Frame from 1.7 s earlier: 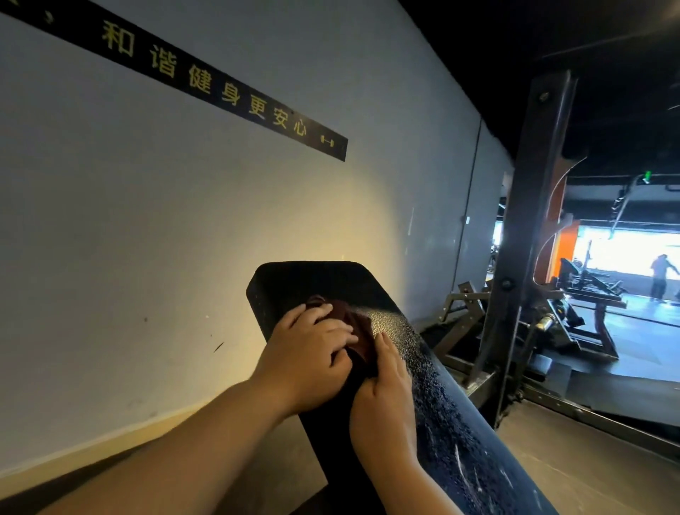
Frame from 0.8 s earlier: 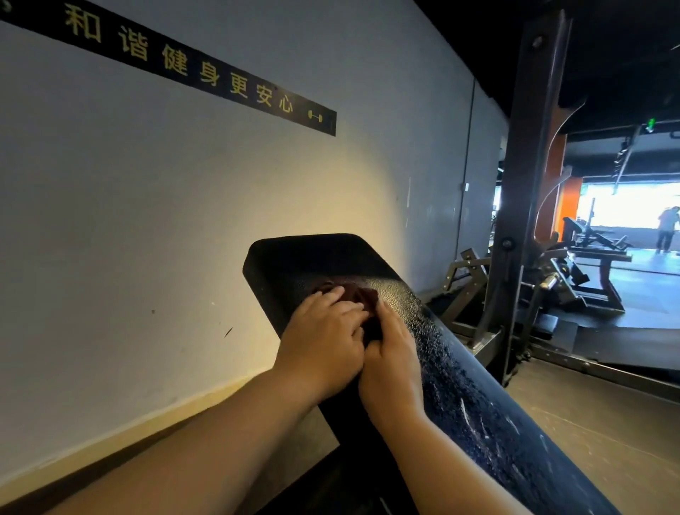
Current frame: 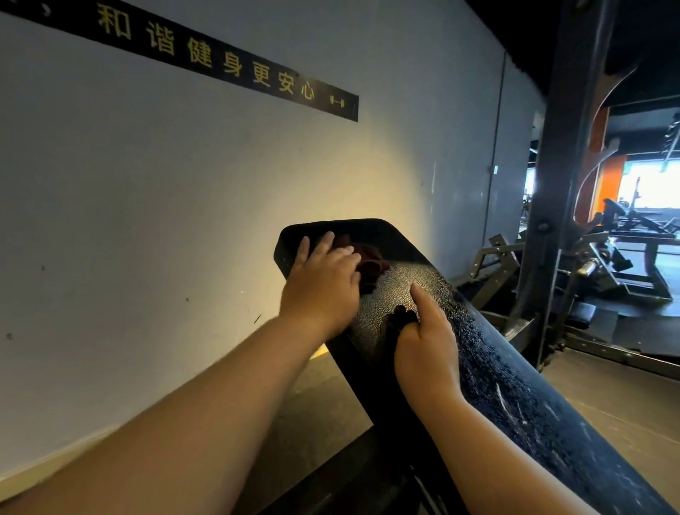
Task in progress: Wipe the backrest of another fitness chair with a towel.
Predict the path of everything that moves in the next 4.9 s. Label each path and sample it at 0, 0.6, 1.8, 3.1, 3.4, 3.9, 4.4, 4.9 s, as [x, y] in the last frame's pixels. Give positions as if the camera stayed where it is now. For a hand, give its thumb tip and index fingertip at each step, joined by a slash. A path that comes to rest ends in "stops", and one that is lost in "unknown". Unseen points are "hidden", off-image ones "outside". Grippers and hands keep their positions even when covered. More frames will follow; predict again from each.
dark red towel: [359, 258] [362, 259] [400, 298] [409, 296] [392, 281] [388, 279] [386, 311] [408, 328]
left hand: [357, 268]/[359, 250] [375, 270]/[363, 269] [401, 305]/[411, 292] [416, 316]/[416, 296] [391, 284]/[390, 273] [386, 282]/[381, 274] [365, 265]/[373, 261] [376, 282]/[380, 264]
right hand: [412, 327]/[413, 280] [413, 330]/[413, 282] [421, 326]/[419, 286] [431, 313]/[427, 287] [432, 316]/[431, 287] [438, 329]/[438, 291] [370, 306]/[397, 272] [407, 336]/[404, 297]

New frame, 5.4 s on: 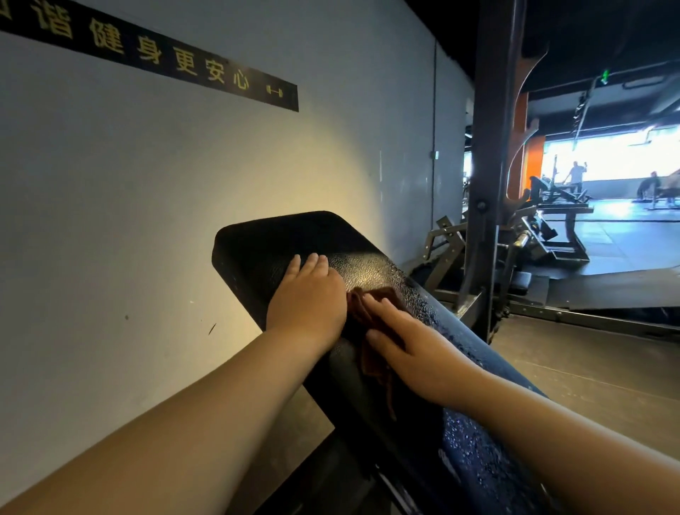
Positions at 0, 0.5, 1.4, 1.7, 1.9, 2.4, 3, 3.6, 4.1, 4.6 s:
dark red towel: [374, 319] [379, 302] [385, 294] [367, 264] [378, 266] [371, 252] [372, 314] [379, 310] [376, 329] [375, 325]
right hand: [371, 333]/[362, 292] [381, 309]/[375, 275] [388, 304]/[375, 277] [368, 271]/[367, 256] [385, 276]/[378, 263] [376, 258]/[375, 249] [367, 321]/[357, 310] [383, 324]/[364, 294] [382, 349]/[360, 320] [379, 345]/[360, 307]

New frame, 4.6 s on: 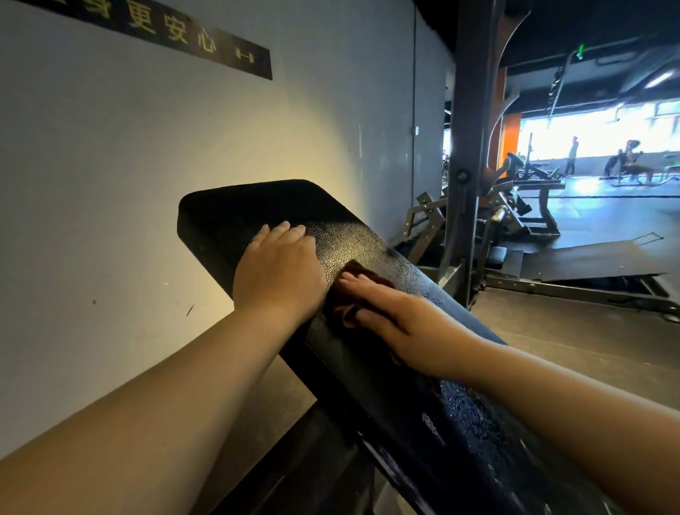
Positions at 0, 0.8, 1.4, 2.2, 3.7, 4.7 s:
dark red towel: [356, 294] [357, 250] [368, 252] [315, 232] [387, 274] [377, 240]
left hand: [314, 250]/[311, 229] [318, 244]/[314, 221] [294, 223]/[303, 203] [283, 220]/[288, 190] [305, 268]/[319, 249] [296, 269]/[316, 258]
right hand: [360, 314]/[339, 276] [355, 258]/[347, 237] [374, 261]/[363, 236] [306, 246]/[293, 212] [397, 287]/[383, 256] [379, 246]/[371, 227]

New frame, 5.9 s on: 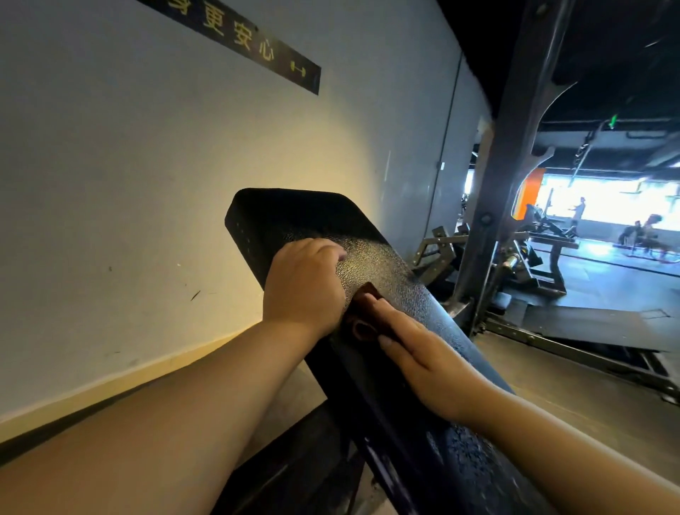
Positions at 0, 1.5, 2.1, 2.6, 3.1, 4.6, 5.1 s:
dark red towel: [367, 315] [407, 355] [419, 368] [435, 361] [457, 352] [448, 373] [450, 370]
left hand: [324, 271]/[338, 255] [368, 345]/[394, 331] [387, 318]/[406, 288] [403, 314]/[408, 297] [410, 327]/[422, 297] [413, 333]/[416, 305] [414, 337]/[424, 306]
right hand: [382, 338]/[367, 293] [405, 378]/[397, 332] [417, 402]/[404, 351] [435, 371]/[430, 328] [459, 368]/[458, 327] [458, 400]/[447, 354] [460, 388]/[449, 346]

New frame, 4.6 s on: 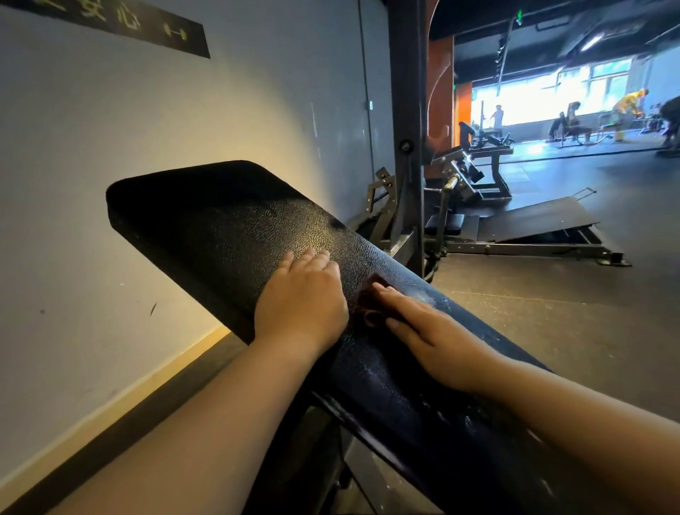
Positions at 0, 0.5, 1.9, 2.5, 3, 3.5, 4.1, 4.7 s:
dark red towel: [375, 302] [379, 298] [388, 259] [363, 264] [381, 283] [405, 294] [412, 307] [392, 363]
left hand: [334, 277]/[335, 249] [335, 279]/[342, 248] [333, 260]/[334, 236] [334, 260]/[335, 236] [335, 260]/[336, 237] [329, 270]/[329, 262] [358, 294]/[352, 292] [350, 296]/[349, 296]
right hand: [389, 322]/[372, 285] [390, 312]/[374, 278] [388, 263]/[387, 240] [361, 272]/[360, 264] [394, 299]/[377, 270] [415, 306]/[400, 277] [416, 319]/[404, 291] [414, 391]/[384, 348]

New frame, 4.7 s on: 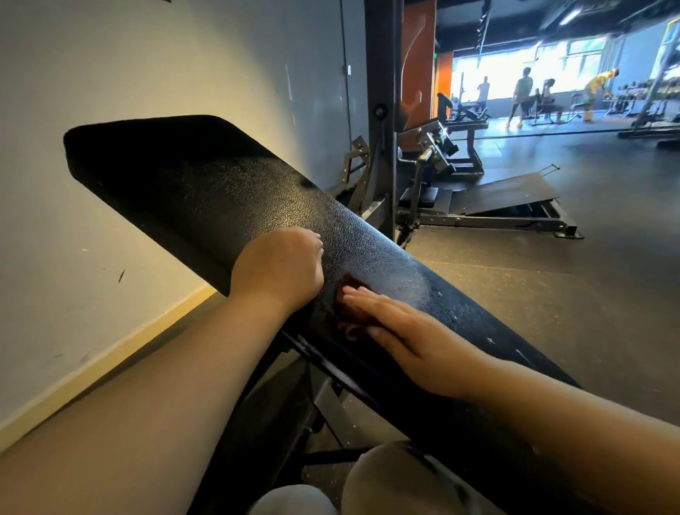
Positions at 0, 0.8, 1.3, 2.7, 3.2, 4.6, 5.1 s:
dark red towel: [353, 306] [359, 306] [342, 290] [371, 280] [365, 250] [416, 278] [406, 301]
left hand: [316, 248]/[316, 249] [312, 248]/[308, 253] [310, 250]/[309, 251] [346, 253]/[347, 236] [342, 254]/[347, 229] [345, 260]/[346, 232] [356, 282]/[353, 253]
right hand: [371, 329]/[346, 292] [374, 325]/[351, 293] [352, 300]/[336, 267] [377, 299]/[362, 265] [373, 268]/[360, 241] [416, 288]/[411, 263] [409, 315]/[398, 282]

